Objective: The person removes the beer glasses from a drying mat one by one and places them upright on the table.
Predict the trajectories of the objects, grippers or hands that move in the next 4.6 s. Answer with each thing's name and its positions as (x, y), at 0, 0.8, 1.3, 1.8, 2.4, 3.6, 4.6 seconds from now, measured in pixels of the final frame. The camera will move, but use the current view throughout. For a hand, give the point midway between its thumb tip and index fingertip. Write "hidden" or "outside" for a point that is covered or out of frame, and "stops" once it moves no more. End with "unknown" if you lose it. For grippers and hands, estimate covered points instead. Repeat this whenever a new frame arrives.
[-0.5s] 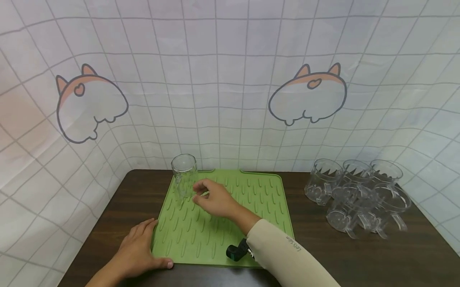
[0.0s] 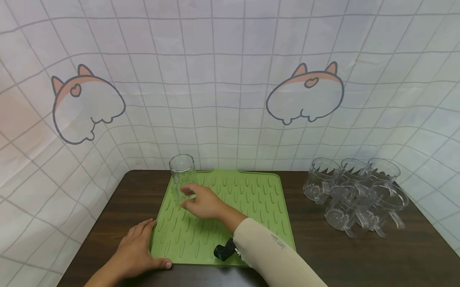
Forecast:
clear beer glass with handle: (183, 176) (188, 175) (190, 177) (203, 178) (221, 184) (238, 191) (240, 195)
left hand: (167, 236) (167, 237) (167, 236) (167, 236) (167, 236) (170, 228) (208, 196)
right hand: (182, 192) (182, 193) (188, 195) (202, 198) (220, 205) (240, 213) (242, 213)

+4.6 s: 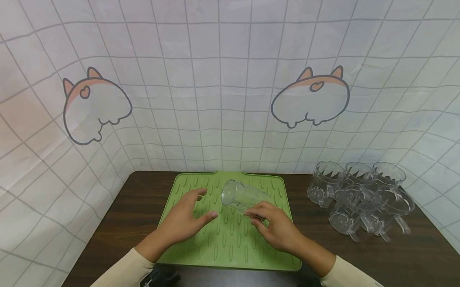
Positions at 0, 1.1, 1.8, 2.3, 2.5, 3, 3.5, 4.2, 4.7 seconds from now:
clear beer glass with handle: (244, 197) (242, 197) (243, 192) (244, 192) (244, 192) (246, 194) (261, 198) (298, 201) (315, 207)
left hand: (212, 198) (229, 191) (226, 196) (229, 202) (231, 203) (237, 204) (231, 206) (211, 211) (204, 213)
right hand: (246, 215) (249, 212) (260, 203) (257, 207) (254, 209) (249, 216) (265, 220) (300, 224) (318, 230)

